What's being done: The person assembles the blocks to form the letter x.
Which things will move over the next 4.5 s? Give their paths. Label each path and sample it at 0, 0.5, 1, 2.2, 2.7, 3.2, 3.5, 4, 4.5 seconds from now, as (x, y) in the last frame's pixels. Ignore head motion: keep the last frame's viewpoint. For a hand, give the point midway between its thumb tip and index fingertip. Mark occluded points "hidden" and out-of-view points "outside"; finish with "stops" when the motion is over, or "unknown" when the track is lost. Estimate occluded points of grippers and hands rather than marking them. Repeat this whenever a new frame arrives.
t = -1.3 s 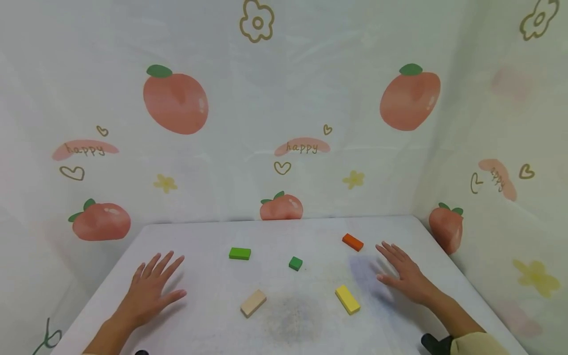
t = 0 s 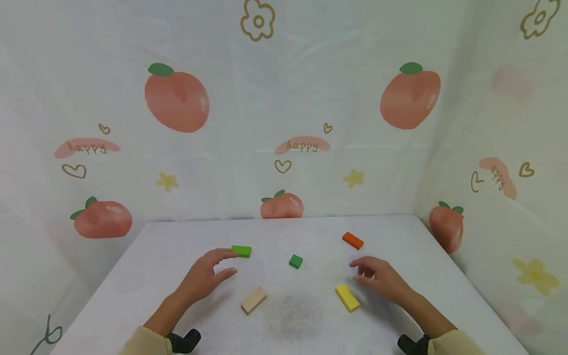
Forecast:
yellow rectangular block: (348, 298) (348, 298) (348, 298) (340, 289) (336, 281) (334, 272) (333, 266) (327, 266) (319, 269)
left hand: (233, 265) (252, 267) (262, 268) (285, 267) (289, 265) stops
right hand: (351, 274) (341, 286) (338, 291) (337, 291) (333, 284) (331, 274) (329, 269) (322, 269) (315, 273)

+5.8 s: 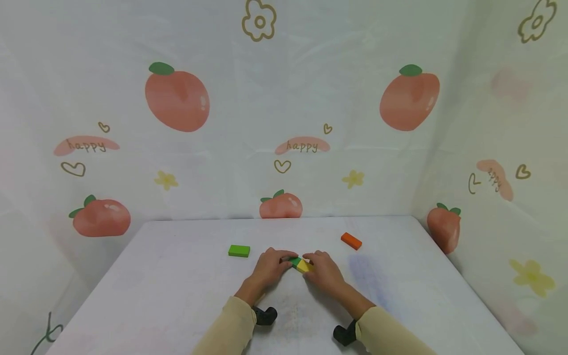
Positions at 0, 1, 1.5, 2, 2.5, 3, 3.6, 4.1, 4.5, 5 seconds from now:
left hand: (291, 262) (289, 260) (284, 261) (277, 266) (273, 273) (266, 281) (264, 289) (263, 298) (262, 300) (260, 302)

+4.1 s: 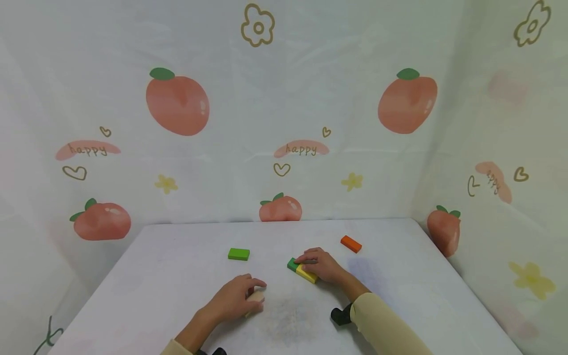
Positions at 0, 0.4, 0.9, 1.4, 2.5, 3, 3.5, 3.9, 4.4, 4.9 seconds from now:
natural wood rectangular block: (254, 301) (254, 300) (254, 300) (257, 298) (268, 282) (271, 279) (275, 276) (280, 274) (283, 274) (285, 273)
left hand: (262, 301) (261, 303) (259, 305) (259, 301) (270, 281) (273, 279) (276, 277) (281, 276) (284, 275) (286, 275)

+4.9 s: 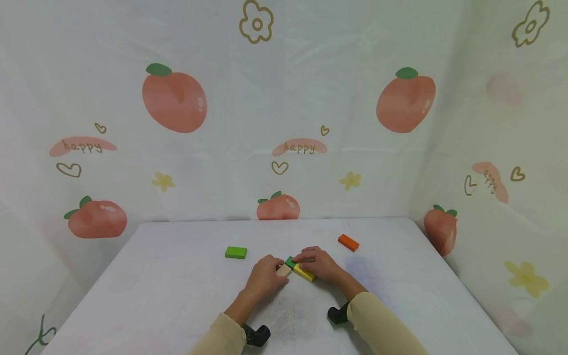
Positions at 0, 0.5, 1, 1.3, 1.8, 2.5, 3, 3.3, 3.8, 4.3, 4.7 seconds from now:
left hand: (284, 274) (285, 274) (285, 273) (286, 272) (286, 272) (279, 266) (262, 259) (256, 255) (248, 256) (243, 256) (242, 256)
right hand: (294, 264) (294, 265) (294, 265) (295, 264) (295, 264) (291, 266) (287, 275) (286, 279) stops

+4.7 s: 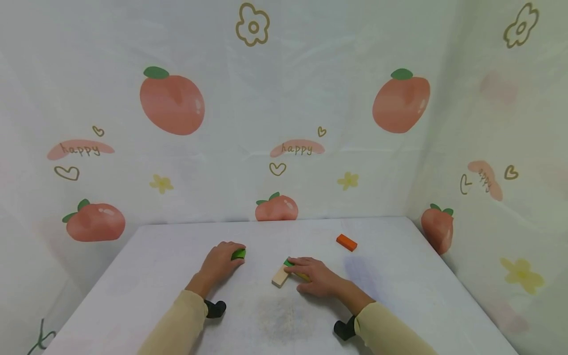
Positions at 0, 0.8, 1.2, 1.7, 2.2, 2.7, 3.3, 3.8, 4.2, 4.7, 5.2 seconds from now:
lime green rectangular block: (238, 254) (240, 254) (242, 253) (245, 251) (252, 252) (262, 253) (269, 254) (275, 255) (278, 257) stops
left hand: (241, 257) (240, 258) (241, 257) (246, 255) (253, 255) (263, 256) (271, 257) (276, 258) (279, 260) stops

